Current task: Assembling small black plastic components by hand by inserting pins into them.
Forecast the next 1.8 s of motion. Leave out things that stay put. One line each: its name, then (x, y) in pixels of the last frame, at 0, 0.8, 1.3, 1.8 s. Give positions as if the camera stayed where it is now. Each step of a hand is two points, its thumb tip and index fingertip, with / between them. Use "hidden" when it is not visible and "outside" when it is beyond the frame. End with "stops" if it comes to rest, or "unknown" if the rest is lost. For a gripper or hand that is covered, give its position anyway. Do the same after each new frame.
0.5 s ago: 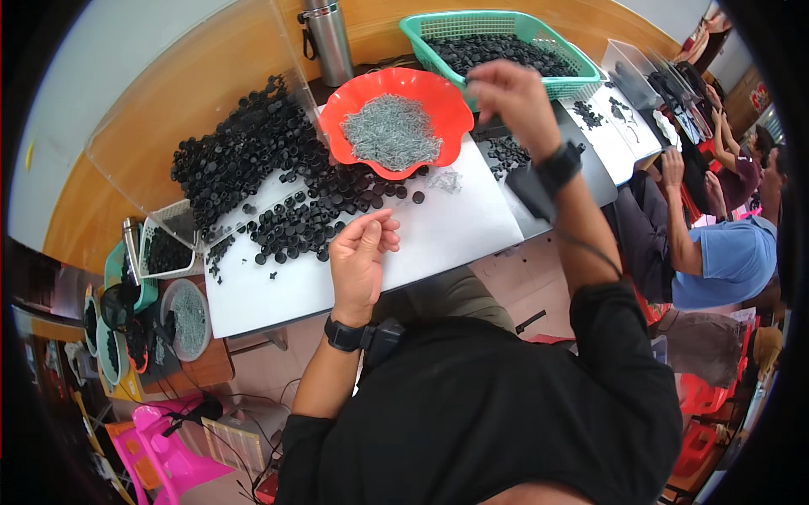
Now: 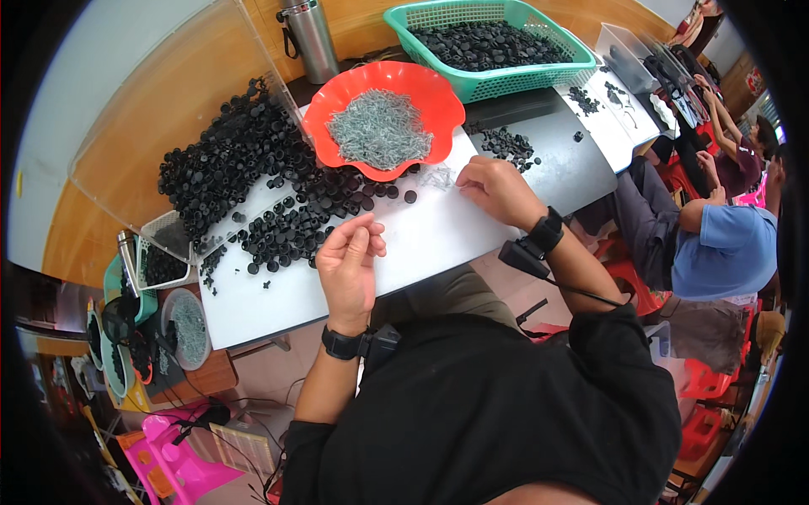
small metal pin: hidden (435, 205) (415, 222) (417, 224)
left hand: (362, 230)/(370, 215) (325, 278)/(318, 270) (282, 260)/(274, 250) (296, 214)/(291, 208)
right hand: (467, 191)/(465, 188) (451, 209)/(442, 204) (423, 235)/(419, 229) (427, 229)/(420, 225)

